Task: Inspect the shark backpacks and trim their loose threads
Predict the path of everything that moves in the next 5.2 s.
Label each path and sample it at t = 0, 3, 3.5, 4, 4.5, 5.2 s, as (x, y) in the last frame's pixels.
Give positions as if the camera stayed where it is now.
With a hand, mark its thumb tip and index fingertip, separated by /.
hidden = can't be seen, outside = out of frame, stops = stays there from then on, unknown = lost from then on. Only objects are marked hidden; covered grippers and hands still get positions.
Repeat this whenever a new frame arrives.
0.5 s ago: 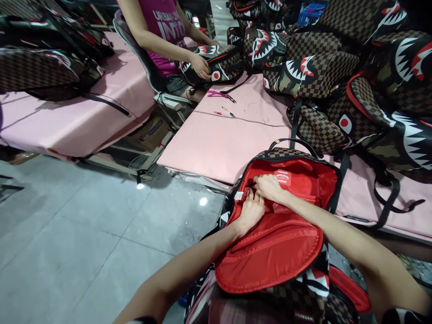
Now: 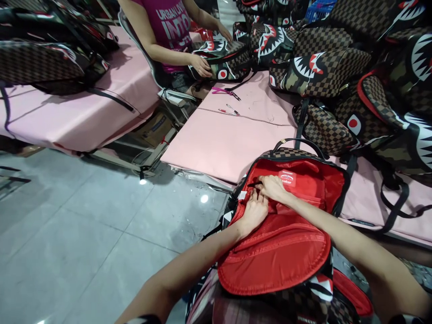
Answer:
checkered camo shark backpack with red lining: (280, 234) hidden (316, 231) (345, 236) (342, 233) (354, 257)
small dark thread snips: (256, 184) hidden (344, 186) (391, 187) (382, 194) (400, 220)

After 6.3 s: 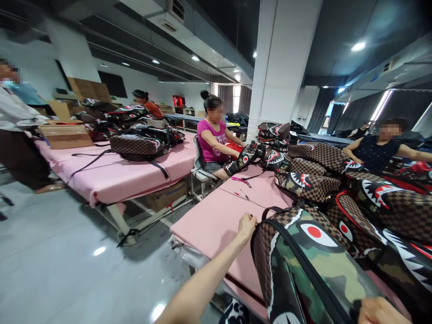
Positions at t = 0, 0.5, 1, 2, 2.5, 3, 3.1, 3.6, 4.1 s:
checkered camo shark backpack with red lining: (314, 274) (336, 272) (346, 277) (333, 289) (351, 290) outside outside outside outside
small dark thread snips: hidden hidden outside (372, 268) outside outside outside outside outside
left hand: (256, 220)/(255, 226) (278, 203)/(275, 207) (312, 197)/(306, 203) (261, 253)/(250, 257) (278, 299)/(276, 289) outside outside outside outside

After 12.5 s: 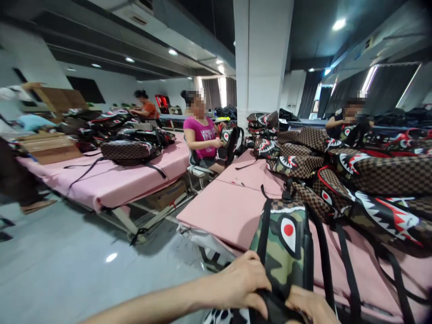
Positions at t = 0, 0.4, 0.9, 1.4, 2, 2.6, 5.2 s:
checkered camo shark backpack with red lining: (283, 261) (279, 296) (281, 295) (280, 270) (305, 308) (313, 209) (311, 218)
small dark thread snips: hidden outside outside (283, 321) outside (422, 271) hidden
left hand: (273, 299)/(275, 276) (261, 299)/(261, 310) (268, 302)/(267, 308) (263, 240)/(266, 231) (286, 256)/(274, 269) (306, 235)/(294, 226) (356, 170)/(363, 181)
right hand: (278, 314)/(289, 319) (289, 320)/(281, 319) (292, 323)/(284, 323) (301, 309)/(283, 292) (336, 323)/(353, 296) (375, 239)/(390, 217) unknown

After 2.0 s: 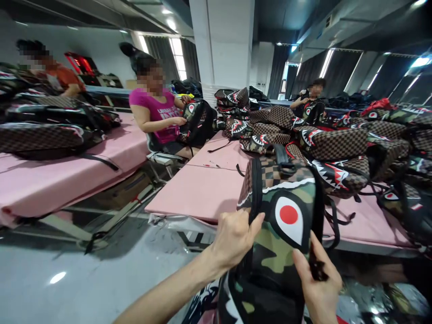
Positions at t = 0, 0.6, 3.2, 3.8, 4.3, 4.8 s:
checkered camo shark backpack with red lining: (277, 243) (281, 174) (280, 177) (300, 186) (293, 186) (293, 187)
small dark thread snips: (317, 267) (345, 197) hidden (349, 164) (338, 156) (366, 161)
left hand: (262, 211)/(253, 225) (277, 196)/(268, 192) (311, 135)/(315, 143) (308, 138)/(303, 128) (315, 174)/(304, 156) (319, 190)/(311, 165)
right hand: (297, 246)/(308, 228) (322, 185)/(331, 168) unknown

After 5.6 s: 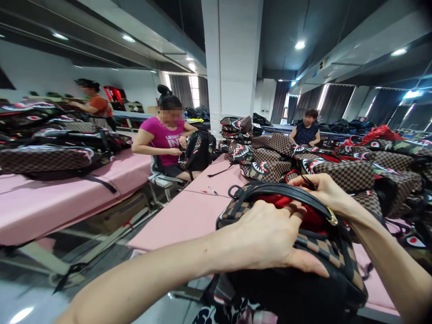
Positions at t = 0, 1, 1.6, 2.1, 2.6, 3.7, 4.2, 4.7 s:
checkered camo shark backpack with red lining: (290, 252) (287, 263) (293, 266) (289, 262) (296, 261) (279, 233) (300, 287) (249, 305)
small dark thread snips: (308, 183) (326, 196) (328, 195) (326, 188) (326, 191) (330, 227) (404, 297) (286, 245)
left hand: (331, 283)/(303, 222) (277, 186)/(274, 197) (338, 289)/(315, 285) unknown
right hand: (290, 190)/(285, 191) (311, 204)/(309, 211) (311, 205)/(308, 209) (311, 196)/(306, 199) (307, 194)/(305, 198) (307, 227)/(310, 233) (374, 297)/(354, 277) (273, 240)/(275, 245)

